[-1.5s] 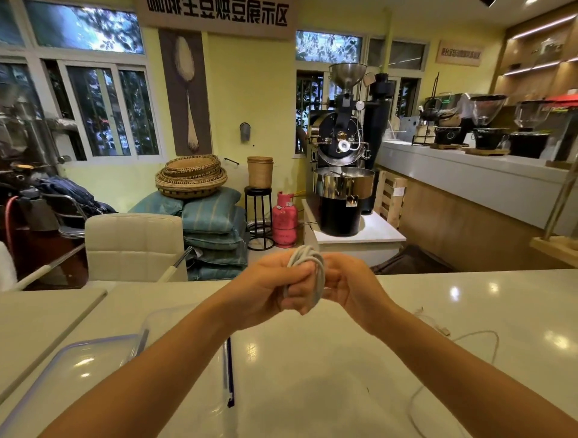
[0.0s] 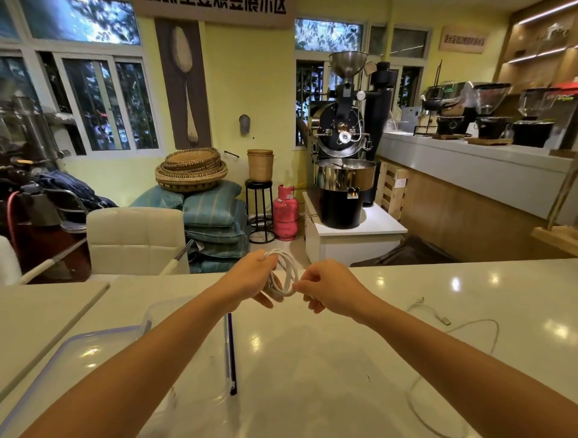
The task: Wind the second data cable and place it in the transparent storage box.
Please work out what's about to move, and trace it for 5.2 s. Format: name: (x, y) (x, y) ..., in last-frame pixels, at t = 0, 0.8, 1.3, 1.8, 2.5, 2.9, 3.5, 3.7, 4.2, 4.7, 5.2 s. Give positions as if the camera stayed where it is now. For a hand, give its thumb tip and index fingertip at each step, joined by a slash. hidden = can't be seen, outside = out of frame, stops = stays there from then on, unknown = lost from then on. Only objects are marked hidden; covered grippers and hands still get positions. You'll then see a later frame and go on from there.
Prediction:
white data cable: (282, 274) (287, 291) (289, 272) (288, 270) (279, 273) (251, 284) (197, 324) (192, 353) (195, 378) (208, 389) (207, 385)
left hand: (278, 251)/(284, 266) (290, 265)/(287, 287) (294, 250)/(300, 262) (291, 259)/(299, 261) (282, 264)/(287, 271) (249, 270)/(244, 274) (191, 316)/(186, 320) (183, 342)/(178, 349) (192, 362)/(187, 372) (201, 388)/(199, 381) (224, 345)/(223, 336)
right hand: (289, 280)/(293, 289) (300, 284)/(293, 285) (292, 280)/(295, 275) (287, 271)/(288, 270) (285, 279)/(279, 278) (252, 276)/(248, 285) (205, 311)/(205, 313) (199, 339)/(202, 342) (200, 358)/(204, 363) (211, 382)/(215, 376) (267, 309)/(256, 293)

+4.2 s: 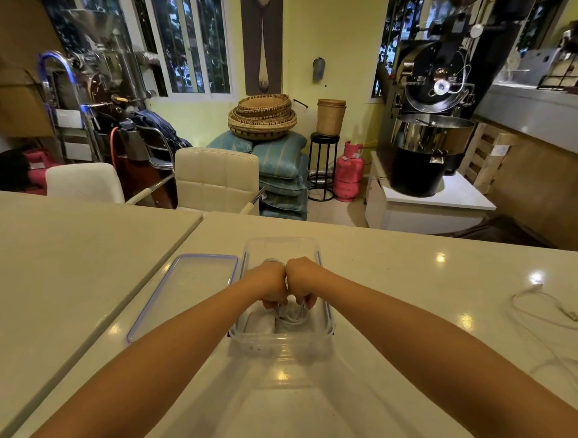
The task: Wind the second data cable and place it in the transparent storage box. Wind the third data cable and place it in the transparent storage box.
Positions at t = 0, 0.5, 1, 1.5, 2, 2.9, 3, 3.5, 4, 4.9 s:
white data cable: (291, 312) (302, 324) stops
white data cable: (545, 330) (545, 330) (545, 330) (545, 330) (504, 346) (573, 251) (536, 261) (386, 227) (448, 208) (376, 181)
left hand: (284, 297)/(281, 305) (295, 321)/(290, 314) (322, 289)/(318, 280) (490, 310)/(481, 301) (525, 314)/(523, 306) outside outside (457, 163)/(483, 161) (490, 219)/(513, 240) (443, 167)/(443, 170)
right hand: (293, 295)/(300, 300) (303, 318)/(310, 314) (379, 262)/(364, 244) outside outside outside outside/(553, 179) (449, 245)/(449, 259) (540, 148)/(543, 163) (420, 230)/(406, 248)

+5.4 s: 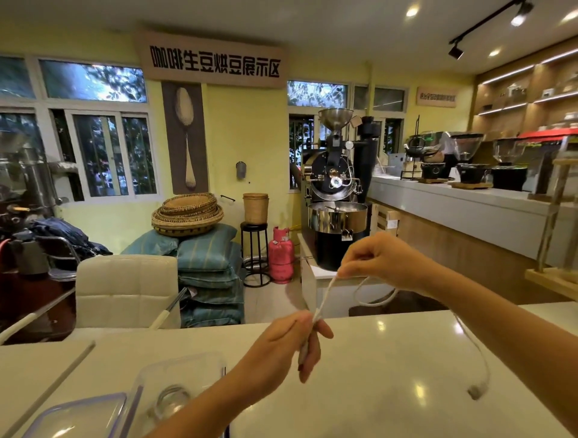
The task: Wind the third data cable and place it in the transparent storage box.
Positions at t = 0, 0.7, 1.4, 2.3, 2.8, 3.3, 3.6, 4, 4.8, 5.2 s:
white data cable: (318, 312) (294, 281) (334, 339) (279, 283) (283, 297) (311, 329) (318, 312) (296, 298) (316, 332) (307, 296)
left hand: (310, 311)/(335, 336) (306, 269)/(311, 281) (307, 350)/(302, 377) (292, 267)/(296, 280) (287, 267)/(295, 278) (304, 303)/(323, 346) (310, 288)/(329, 325) (303, 281)/(307, 301) (318, 308)/(320, 333) (297, 270)/(310, 293)
right hand: (331, 269)/(335, 275) (281, 334)/(272, 348) (358, 310)/(346, 316) (285, 336)/(276, 356) (289, 346)/(287, 367) (323, 281)/(322, 289) (315, 296)/(310, 315) (288, 346)/(271, 344) (348, 279)/(343, 288) (300, 323)/(302, 325)

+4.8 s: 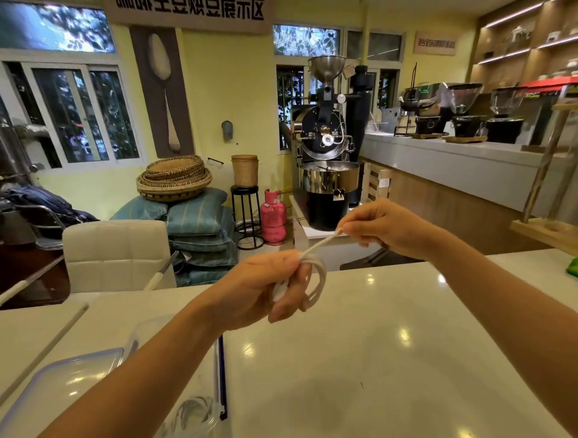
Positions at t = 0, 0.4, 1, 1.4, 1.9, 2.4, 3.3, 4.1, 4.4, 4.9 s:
white data cable: (304, 278) (295, 246) (286, 258) (290, 257) (283, 255) (279, 258) (259, 262) (239, 278) (236, 275) (234, 288)
left hand: (305, 253)/(308, 279) (285, 220)/(298, 242) (276, 234)/(290, 250) (284, 233)/(308, 239) (266, 227)/(281, 246) (273, 239)/(276, 255) (246, 237)/(260, 261) (228, 250)/(236, 281) (223, 251)/(232, 277) (223, 262)/(229, 289)
right hand: (338, 229)/(333, 237) (290, 274)/(292, 277) (285, 288)/(274, 281) (285, 257)/(282, 258) (275, 257)/(278, 262) (271, 265)/(273, 267) (265, 249)/(255, 241) (240, 282)/(238, 254) (241, 271)/(237, 250) (229, 294)/(230, 262)

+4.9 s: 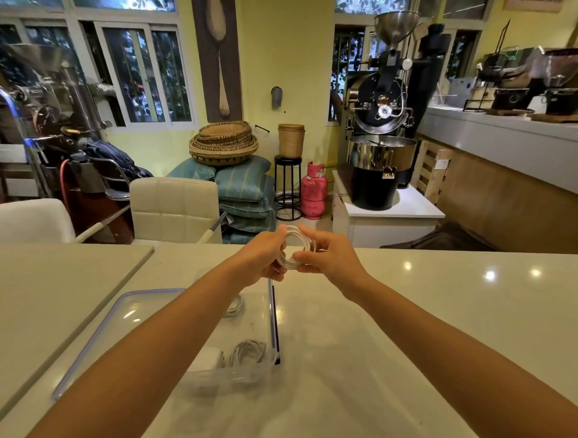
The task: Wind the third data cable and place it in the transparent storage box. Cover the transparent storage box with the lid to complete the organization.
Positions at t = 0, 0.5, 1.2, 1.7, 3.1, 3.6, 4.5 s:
white data cable: (294, 248) (255, 265) (243, 315) (245, 321) (249, 319) stops
left hand: (285, 222)/(290, 248) (254, 260)/(251, 258) (237, 311)/(230, 314) (234, 320)/(232, 312) (238, 305)/(239, 297) (238, 305)/(240, 302) (181, 270)/(187, 262)
right hand: (291, 253)/(292, 223) (255, 268)/(255, 248) (244, 311)/(251, 305) (250, 321)/(251, 311) (255, 315)/(255, 293) (254, 316)/(254, 294) (231, 305)/(235, 280)

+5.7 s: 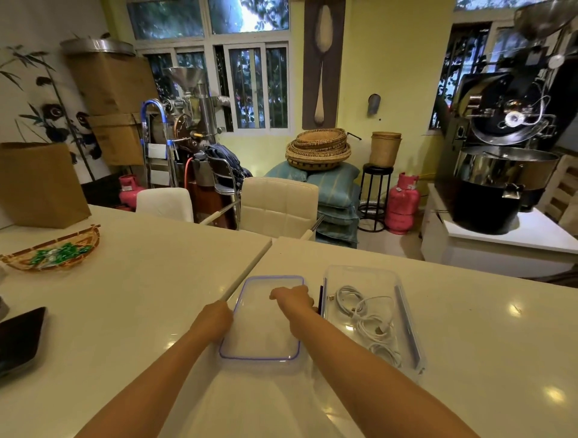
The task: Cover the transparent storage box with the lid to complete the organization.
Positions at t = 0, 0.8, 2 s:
clear lid with blue rim: (265, 318) (343, 275) (369, 308)
left hand: (220, 312)/(223, 319) (298, 265)/(314, 277) (324, 299)/(330, 299)
right hand: (273, 296)/(298, 291) (366, 260)/(371, 250) (392, 298)/(397, 289)

